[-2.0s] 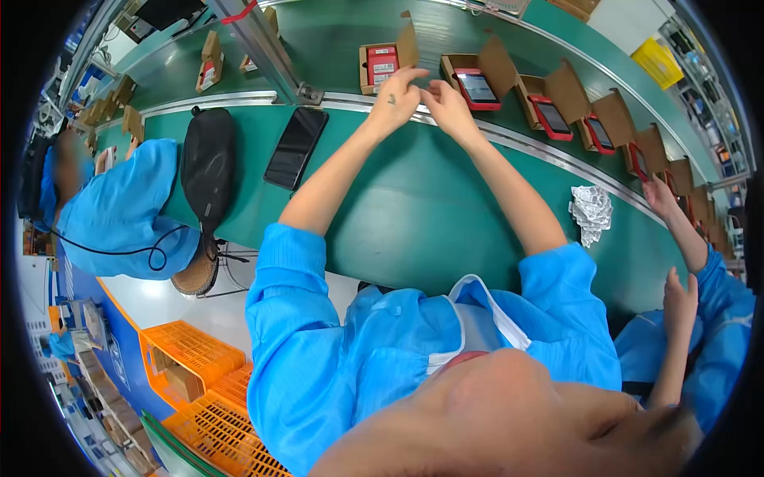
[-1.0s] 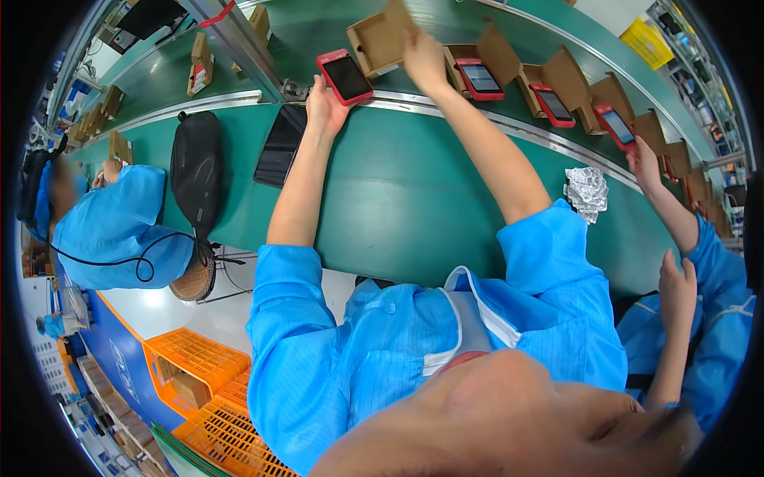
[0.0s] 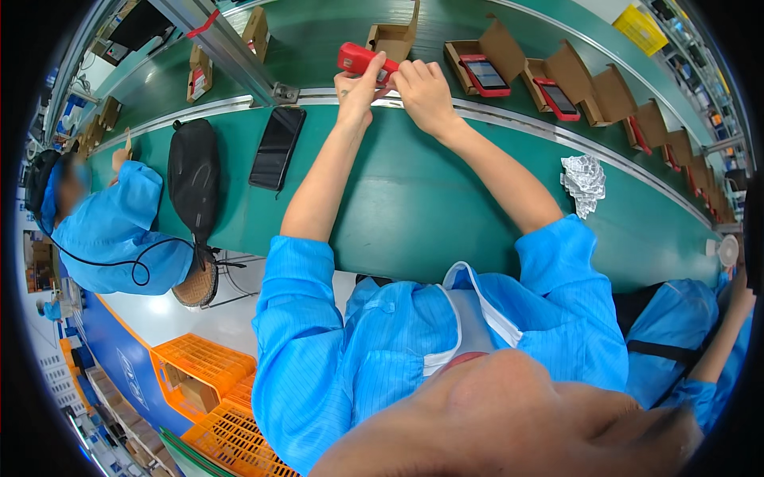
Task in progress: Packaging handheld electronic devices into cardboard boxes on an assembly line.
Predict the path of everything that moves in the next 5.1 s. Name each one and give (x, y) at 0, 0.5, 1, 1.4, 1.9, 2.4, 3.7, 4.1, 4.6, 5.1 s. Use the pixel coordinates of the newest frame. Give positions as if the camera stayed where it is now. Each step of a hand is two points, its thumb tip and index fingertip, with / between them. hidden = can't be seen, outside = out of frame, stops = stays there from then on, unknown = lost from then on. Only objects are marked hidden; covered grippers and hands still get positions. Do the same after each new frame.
red handheld device: (368, 63) (385, 62) (409, 54) stops
red handheld device: (251, 48) (251, 48) (251, 48) (264, 53) (326, 53) (306, 65) (265, 66) (275, 67) (292, 62) (314, 47)
open cardboard box: (255, 36) (255, 36) (255, 36) (267, 41) (325, 48) (302, 50) (299, 41) stops
left hand: (385, 57)/(373, 66) (364, 53)/(390, 51) (372, 55)/(362, 51) (291, 46)/(275, 40) (372, 60)/(365, 58) (307, 70)/(305, 64) (315, 59)/(328, 65) (338, 61)/(338, 69) (316, 52)/(331, 64) (329, 54)/(335, 62)
right hand: (399, 89)/(400, 83) (553, 124)/(560, 120) (585, 159)/(595, 148) (511, 128)/(519, 117) (363, 96)/(376, 79) (329, 59)/(333, 47) (359, 74)/(359, 65) (356, 86)/(352, 79) (441, 107)/(445, 103) (512, 122)/(524, 109)

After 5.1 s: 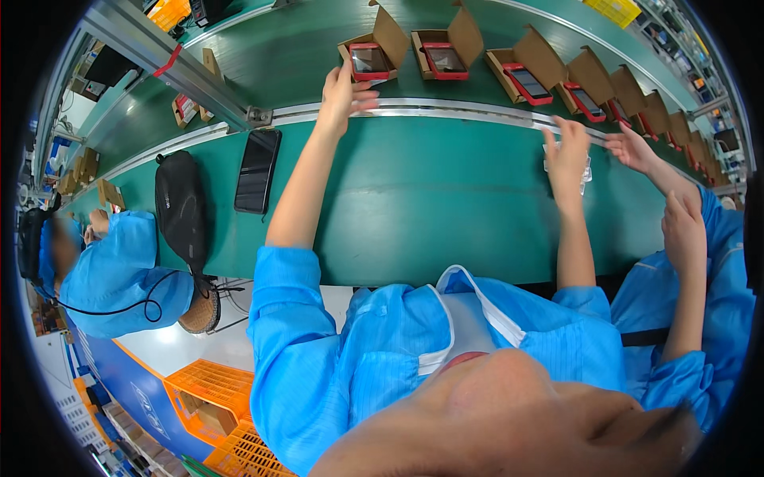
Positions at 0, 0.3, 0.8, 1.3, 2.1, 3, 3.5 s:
red handheld device: (444, 60) (449, 59) (429, 100) (428, 106) (425, 107) (439, 105) (488, 69)
left hand: (350, 62)/(352, 71) (400, 98)/(397, 95) (415, 95)/(427, 92) (416, 103)/(419, 95) (413, 104)/(415, 96) (418, 103)/(421, 97) (420, 107)/(428, 100)
right hand: (547, 130)/(558, 117) (465, 63)/(452, 77) (465, 114)/(456, 123) (457, 124)/(447, 132) (454, 124)/(440, 132) (471, 121)/(461, 129) (494, 76)/(477, 89)

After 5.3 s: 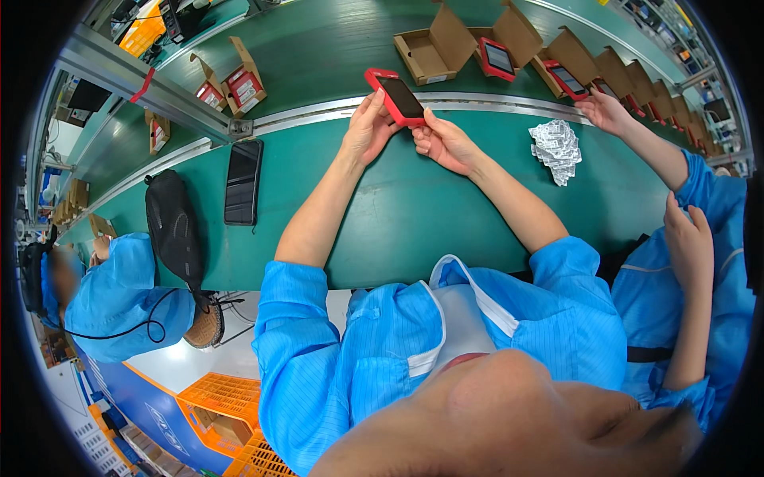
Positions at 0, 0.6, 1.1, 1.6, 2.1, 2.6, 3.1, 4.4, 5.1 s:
red handheld device: (395, 97) (395, 100) (449, 60) (478, 70) stops
red handheld device: (243, 87) (243, 87) (243, 87) (243, 87) (280, 83) (317, 81) (333, 84) (360, 96) (385, 71)
open cardboard box: (245, 81) (245, 81) (245, 81) (245, 81) (263, 75) (364, 42) (381, 54) stops
left hand: (378, 91)/(393, 89) (383, 93)/(396, 90) (383, 88)/(404, 90) (283, 94)/(282, 95) (298, 89)/(299, 79) (302, 83)/(328, 67) (345, 75)/(348, 78) (358, 88)/(376, 80) (286, 94)/(288, 91)
right hand: (431, 108)/(413, 124) (431, 109)/(416, 124) (479, 70)/(467, 80) (302, 77)/(313, 76) (312, 75)/(303, 60) (398, 44)/(401, 35) (370, 100)/(368, 93) (417, 106)/(400, 117) (351, 89)/(349, 96)

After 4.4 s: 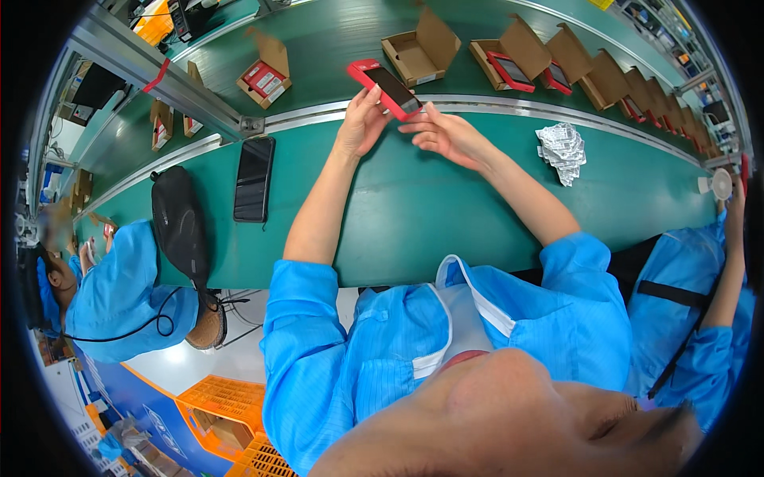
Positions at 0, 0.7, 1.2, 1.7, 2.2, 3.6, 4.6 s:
red handheld device: (384, 89) (467, 64) stops
red handheld device: (265, 80) (265, 80) (275, 75) (311, 79) (316, 81) (337, 86) (362, 86)
open cardboard box: (266, 70) (266, 70) (273, 67) (288, 62) (359, 47) (370, 41) (370, 41)
left hand: (375, 86)/(391, 79) (299, 91)/(300, 88) (287, 91)/(277, 90) (287, 89)/(301, 77) (302, 83)/(322, 65) (349, 77)/(347, 83) (354, 80)/(379, 71)
right hand: (432, 105)/(414, 116) (366, 88)/(363, 95) (297, 59)/(304, 64) (330, 69)/(323, 60) (383, 49)/(384, 51) (385, 111)/(383, 107) (402, 96)/(390, 107)

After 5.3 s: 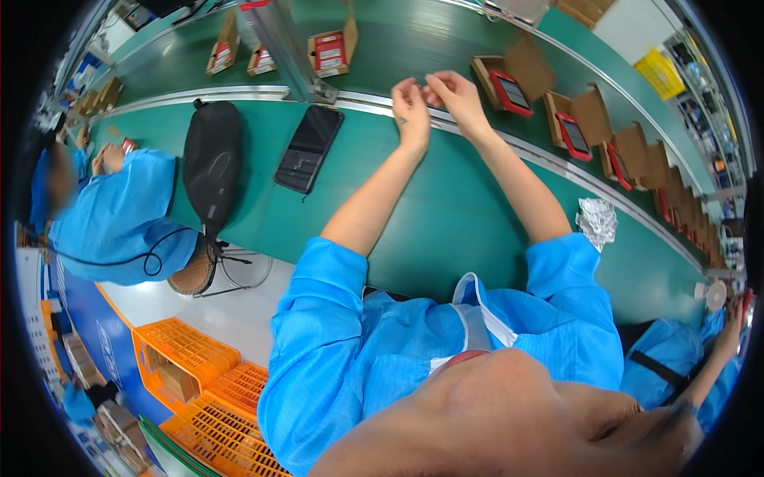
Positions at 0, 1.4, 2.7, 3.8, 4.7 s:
red handheld device: (330, 51) (402, 68) (406, 78) (452, 92) (473, 75)
left hand: (412, 84)/(412, 80) (390, 64)/(400, 57) (404, 68)/(412, 74) (432, 80)/(460, 81) (323, 142)/(295, 125)
right hand: (426, 78)/(426, 80) (465, 81)/(464, 77) (438, 89)/(443, 87) (477, 117)/(463, 122) (458, 116)/(456, 115)

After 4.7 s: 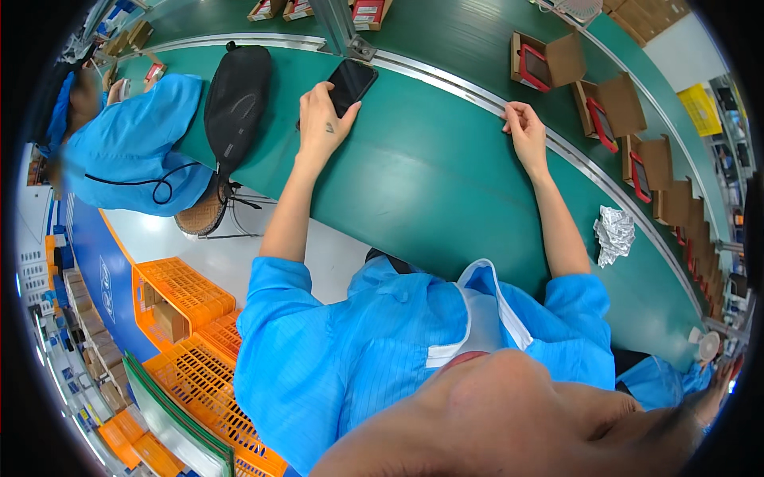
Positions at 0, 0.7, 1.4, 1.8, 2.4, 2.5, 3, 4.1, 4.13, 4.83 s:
red handheld device: (368, 11) (368, 11) (417, 28) (410, 55) (446, 52) (451, 55) (445, 54) (473, 76) (472, 75) (480, 53)
open cardboard box: (371, 12) (371, 12) (422, 22) (437, 20) (471, 28) stops
red handheld device: (297, 8) (297, 8) (297, 8) (297, 8) (297, 8) (297, 8) (297, 8) (297, 8) (297, 8) (334, 7)
open cardboard box: (297, 10) (297, 10) (297, 10) (297, 10) (297, 10) (297, 10) (297, 10) (297, 10) (297, 10) (339, 5)
left hand: (359, 107)/(331, 84) (445, 112)/(439, 95) (409, 41)/(418, 40) (391, 44)/(419, 39) (453, 49)/(455, 58) (457, 49)/(457, 58) (452, 45)/(451, 53) (458, 60)/(479, 64) (459, 61)/(478, 65) (376, 17)/(361, 9)
right hand: (510, 109)/(507, 108) (397, 25)/(416, 21) (462, 34)/(464, 30) (471, 31)/(475, 25) (481, 81)/(487, 71) (475, 86)/(482, 77) (476, 73)/(485, 77) (498, 99)/(489, 102) (489, 92)/(479, 95) (473, 100)/(468, 103)

